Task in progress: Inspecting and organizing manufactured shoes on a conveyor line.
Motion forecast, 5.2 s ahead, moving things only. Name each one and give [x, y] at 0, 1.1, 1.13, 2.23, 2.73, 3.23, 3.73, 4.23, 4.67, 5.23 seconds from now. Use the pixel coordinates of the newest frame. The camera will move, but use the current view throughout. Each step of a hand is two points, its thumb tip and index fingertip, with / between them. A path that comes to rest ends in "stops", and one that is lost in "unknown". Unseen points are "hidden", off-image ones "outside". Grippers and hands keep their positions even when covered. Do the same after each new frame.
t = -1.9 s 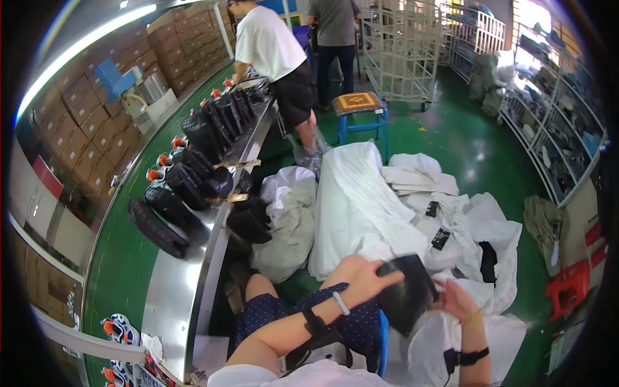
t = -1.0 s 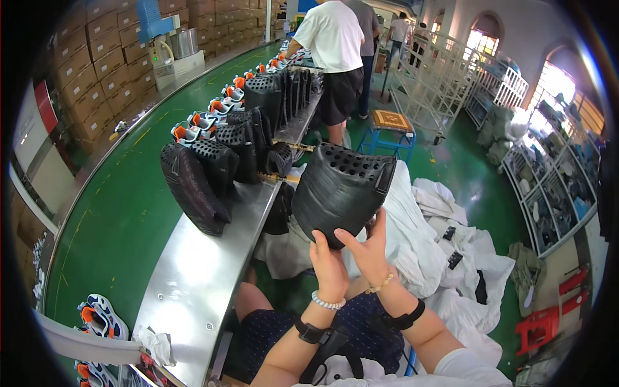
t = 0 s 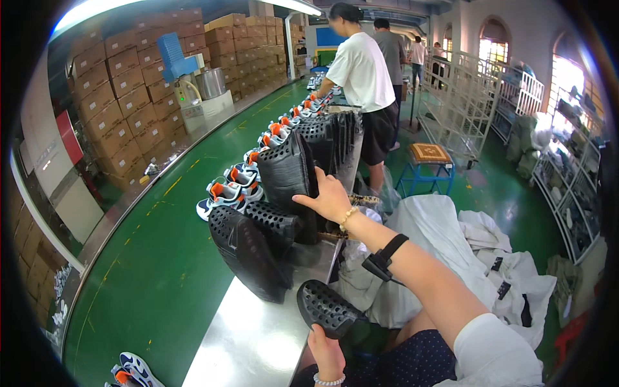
left hand: [312, 325]/[323, 313] [257, 328]/[262, 319] [271, 323]/[274, 314] [515, 350]/[512, 347] [569, 309]/[564, 308] [542, 334]/[540, 334] [538, 339]/[538, 338] [538, 343]/[539, 341] [537, 344]/[537, 343] [534, 346]/[536, 345]
right hand: [296, 200]/[319, 168] [445, 269]/[438, 270] [458, 274]/[450, 276] unknown

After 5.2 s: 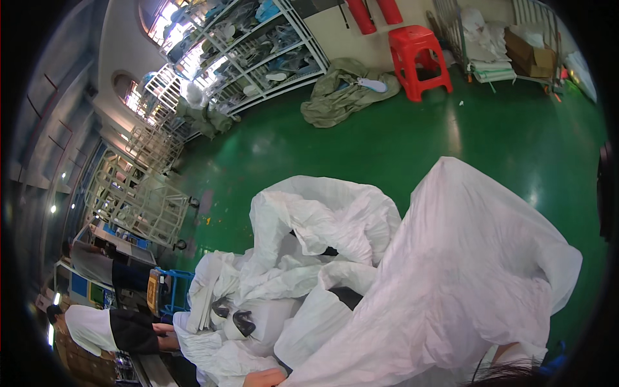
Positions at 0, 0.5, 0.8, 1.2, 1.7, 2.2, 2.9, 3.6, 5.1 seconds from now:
white woven sack: [450, 281] [449, 277] [445, 278] [438, 294] [398, 352] outside stops
large stack of black shoe inserts: hidden hidden hidden hidden [447, 362] outside outside hidden hidden
left hand: outside/[286, 385] outside outside outside [283, 362]/[280, 353] outside outside outside unknown
right hand: [481, 267]/[488, 262] [483, 267]/[490, 261] [485, 267]/[493, 260] [512, 274]/[519, 266] [474, 343]/[473, 316] outside/[263, 383] outside unknown

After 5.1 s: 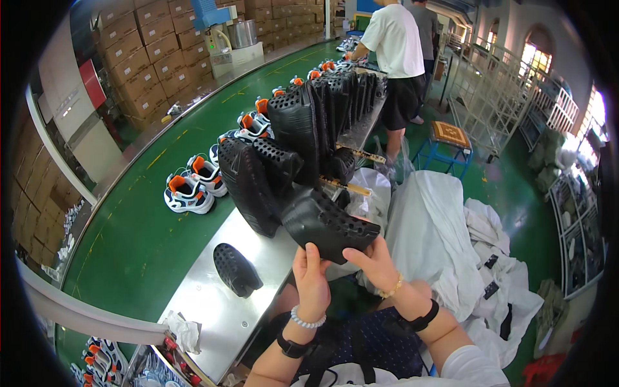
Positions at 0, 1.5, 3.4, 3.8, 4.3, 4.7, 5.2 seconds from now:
short stack of black shoe inserts: [327, 224] [314, 220] hidden hidden hidden hidden hidden
left hand: [304, 245]/[320, 236] [295, 248]/[303, 234] [222, 253]/[208, 245] [224, 249]/[209, 240] [219, 237]/[209, 231] [223, 236]/[214, 231] [220, 247]/[212, 238]
right hand: [341, 253]/[348, 219] [329, 238]/[329, 209] [300, 93]/[329, 100] [305, 104]/[335, 112] [162, 263]/[209, 221] [184, 347]/[230, 323] [347, 305]/[357, 298]

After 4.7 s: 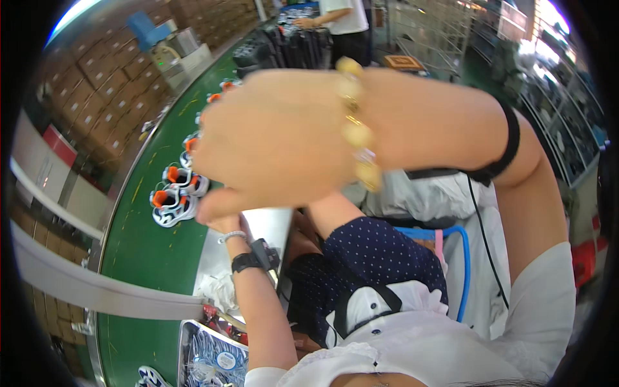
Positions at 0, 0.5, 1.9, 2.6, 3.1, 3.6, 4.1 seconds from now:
black perforated shoe insert: hidden hidden hidden hidden [241, 35] [219, 76] [172, 210]
white, navy and orange sneaker: [174, 208] [174, 208] [174, 208] [174, 251] [186, 241] [185, 240] [172, 243]
left hand: [227, 200]/[218, 201] [228, 212]/[218, 208] [200, 221]/[195, 216] [175, 239]/[171, 241] [183, 225]/[173, 227] [194, 237]/[195, 239] [186, 241]/[167, 245]
right hand: [210, 201]/[247, 164] [355, 210]/[363, 204] [283, 17]/[282, 19] [255, 49]/[269, 40] [251, 35]/[264, 25] [242, 74]/[232, 54] [174, 208]/[179, 189]

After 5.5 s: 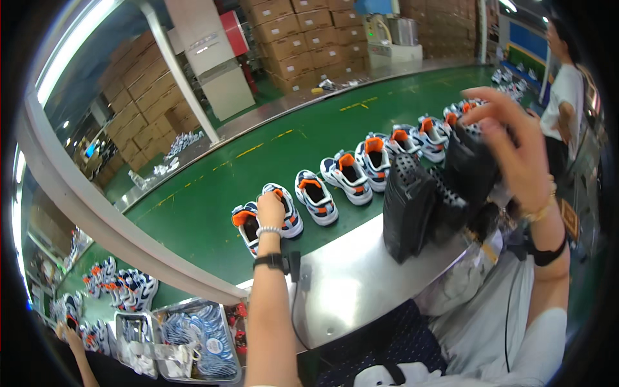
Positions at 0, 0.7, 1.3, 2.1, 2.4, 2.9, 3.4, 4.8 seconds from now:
black perforated shoe insert: hidden [504, 123] [514, 67] [426, 172] [289, 228] hidden hidden hidden
white, navy and orange sneaker: [283, 210] [276, 229] [278, 230] [276, 232] [271, 231] [269, 230] [265, 230] [234, 242]
white, navy and orange sneaker: [315, 196] [315, 196] [315, 196] [315, 196] [315, 196] [315, 196] [315, 196] [295, 214]
left hand: [273, 198]/[276, 199] [282, 224]/[281, 225] [282, 248]/[286, 247] [279, 229]/[278, 229] [286, 243]/[278, 241] [291, 251]/[277, 243] [282, 253]/[270, 244] [291, 209]/[290, 207]
right hand: [488, 127]/[475, 103] [500, 130]/[505, 118] [525, 89]/[526, 74] [461, 202]/[460, 157] [300, 234]/[312, 219] [272, 231]/[276, 226] [257, 229]/[265, 227] [493, 133]/[510, 132]

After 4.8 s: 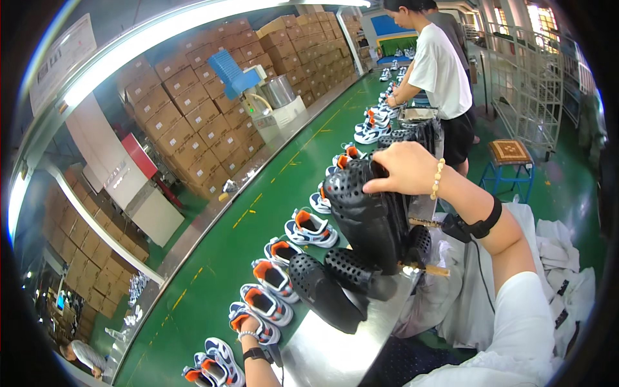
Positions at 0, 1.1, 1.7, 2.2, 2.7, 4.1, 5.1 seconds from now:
black perforated shoe insert: [363, 174] [269, 342] hidden hidden hidden hidden hidden
white, navy and orange sneaker: [253, 324] [250, 331] [253, 329] [242, 333] [236, 347] stops
white, navy and orange sneaker: [266, 304] [266, 304] [266, 304] [266, 304] [258, 320] [253, 334] [249, 335]
left hand: [247, 323]/[246, 321] [259, 344]/[242, 336] [276, 345]/[257, 343] [265, 348]/[248, 345] [276, 314]/[268, 325] [278, 344]/[263, 338] [272, 347]/[258, 344]
right hand: [368, 189]/[390, 168] [279, 345]/[294, 326] [255, 331]/[259, 327] [244, 344]/[248, 338] [352, 173]/[353, 158] [253, 332]/[254, 325] [247, 335]/[249, 331]

